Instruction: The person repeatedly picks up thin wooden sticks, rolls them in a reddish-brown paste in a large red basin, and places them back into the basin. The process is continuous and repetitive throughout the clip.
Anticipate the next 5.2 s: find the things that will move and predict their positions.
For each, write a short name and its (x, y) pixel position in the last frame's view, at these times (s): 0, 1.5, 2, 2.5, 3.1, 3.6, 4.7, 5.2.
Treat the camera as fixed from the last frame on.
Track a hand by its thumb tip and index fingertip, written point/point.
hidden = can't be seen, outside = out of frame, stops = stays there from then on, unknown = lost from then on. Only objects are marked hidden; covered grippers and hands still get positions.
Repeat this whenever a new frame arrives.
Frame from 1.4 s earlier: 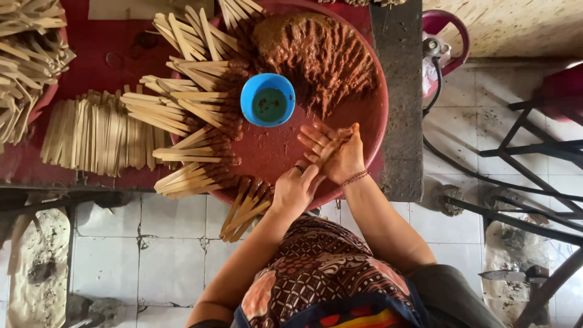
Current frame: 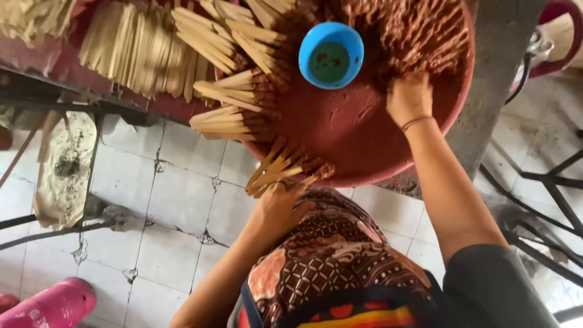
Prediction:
flat wooden skewer stick: hidden (155, 47) (321, 135) (365, 141) (377, 134) (383, 132) (259, 140) (243, 144)
left hand: (316, 209)/(306, 188) (167, 70)/(171, 71) (309, 156)/(319, 155) (350, 158)/(353, 157) (357, 151)/(356, 142) (364, 145)/(360, 159) (253, 151)/(253, 148) (176, 78)/(177, 75)
right hand: (387, 100)/(393, 91) (414, 88)/(413, 88) (365, 115)/(361, 111) (394, 107)/(381, 99) (428, 111)/(383, 100) (429, 91)/(400, 98) (377, 110)/(377, 106) (397, 106)/(384, 98)

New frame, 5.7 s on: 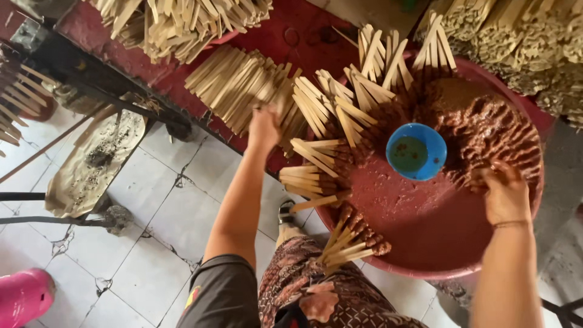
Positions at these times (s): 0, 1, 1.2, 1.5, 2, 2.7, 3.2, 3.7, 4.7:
flat wooden skewer stick: (267, 94) (431, 252) (430, 245) (438, 234) (459, 231) (417, 215) (338, 210) (318, 203) (318, 203)
left hand: (273, 127)/(274, 122) (418, 274)/(423, 257) (415, 248)/(421, 254) (425, 246)/(425, 243) (432, 246)/(434, 244) (399, 227)/(398, 223) (328, 223)/(330, 213) (289, 169)/(290, 155) (265, 119)/(268, 121)
right hand: (482, 174)/(483, 167) (460, 226)/(456, 209) (476, 218)/(453, 214) (465, 226)/(464, 203) (522, 230)/(478, 205) (485, 191)/(483, 190) (454, 194)/(460, 189) (470, 194)/(469, 199) (473, 200)/(471, 204)

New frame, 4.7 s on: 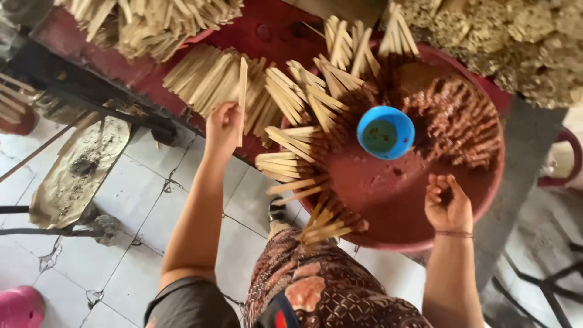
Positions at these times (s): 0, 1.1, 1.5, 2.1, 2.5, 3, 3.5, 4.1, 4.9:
flat wooden skewer stick: (242, 100) (407, 209) (415, 204) (426, 209) (421, 212) (420, 216) (403, 186) (308, 182) (305, 200)
left hand: (242, 108)/(245, 111) (397, 228)/(398, 223) (401, 217)/(401, 216) (406, 225)/(409, 218) (401, 216)/(397, 228) (405, 226)/(405, 226) (384, 194)/(394, 189) (301, 197)/(308, 182) (237, 129)/(236, 114)
right hand: (444, 175)/(443, 179) (432, 190)/(426, 179) (448, 191)/(444, 172) (486, 200)/(447, 175) (466, 192)/(441, 183) (476, 184)/(452, 186) (466, 165)/(449, 161) (401, 174)/(403, 168) (442, 161)/(445, 164)

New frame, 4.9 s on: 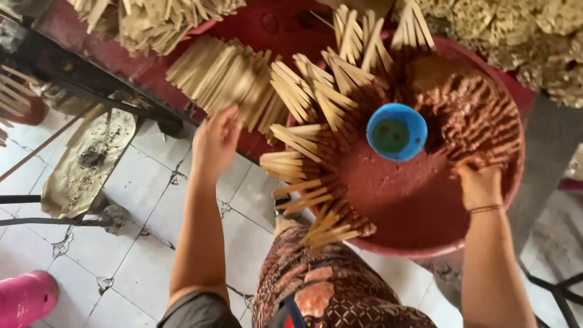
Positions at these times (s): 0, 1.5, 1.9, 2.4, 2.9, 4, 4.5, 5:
flat wooden skewer stick: hidden (420, 219) (420, 213) (436, 212) (439, 221) (334, 204) hidden hidden
left hand: (244, 128)/(244, 111) (399, 233)/(401, 233) (411, 226)/(412, 226) (415, 225)/(418, 220) (420, 229)/(414, 225) (322, 212)/(323, 209) (251, 141)/(254, 126) (270, 116)/(275, 100)
right hand: (460, 165)/(463, 168) (458, 195)/(446, 179) (450, 200)/(451, 180) (496, 209)/(458, 185) (497, 194)/(471, 188) (473, 186)/(468, 186) (469, 176)/(478, 172) (506, 154)/(501, 144)

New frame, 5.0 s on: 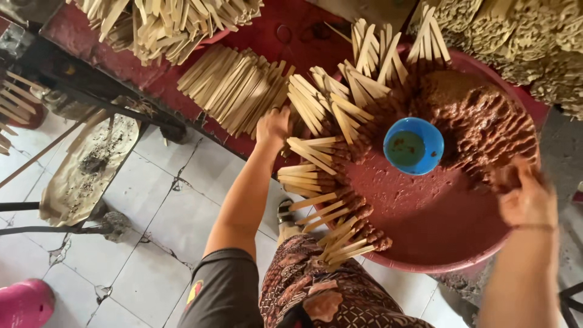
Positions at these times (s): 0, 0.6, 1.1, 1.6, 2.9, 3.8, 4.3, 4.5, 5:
flat wooden skewer stick: hidden (256, 105) (304, 156) (431, 241) (456, 232) (332, 187) (341, 197) (344, 207) (338, 212)
left hand: (281, 129)/(286, 113) (270, 126)/(274, 125) (307, 162)/(307, 172) (415, 259)/(419, 244) (435, 240)/(431, 252) (322, 205)/(317, 193) (334, 213)/(338, 198) (341, 221)/(344, 207) (341, 234)/(334, 215)
right hand: (519, 170)/(514, 160) (498, 172)/(495, 166) (459, 201)/(459, 203) (457, 223)/(454, 206) (506, 209)/(480, 205) (385, 148)/(396, 139) (478, 169)/(487, 166) (453, 186)/(463, 188) (454, 181)/(464, 174)

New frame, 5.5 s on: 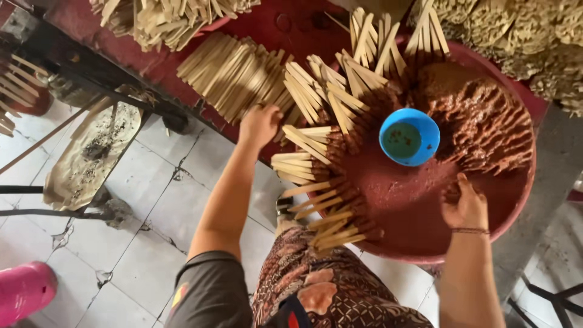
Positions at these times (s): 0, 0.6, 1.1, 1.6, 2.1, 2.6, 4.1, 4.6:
flat wooden skewer stick: hidden (271, 104) (261, 67) (408, 227) (421, 230) (432, 219) (346, 218) hidden
left hand: (277, 114)/(278, 114) (261, 111)/(263, 113) (256, 92)/(256, 91) (407, 235)/(411, 224) (406, 233)/(409, 237) (411, 231)/(413, 224) (338, 228)/(343, 213) (251, 119)/(249, 116)
right hand: (459, 175)/(461, 179) (490, 162)/(490, 163) (450, 185)/(451, 188) (437, 206)/(438, 193) (476, 203)/(455, 206) (499, 216)/(455, 191) (467, 186)/(466, 181) (467, 180)/(464, 177)

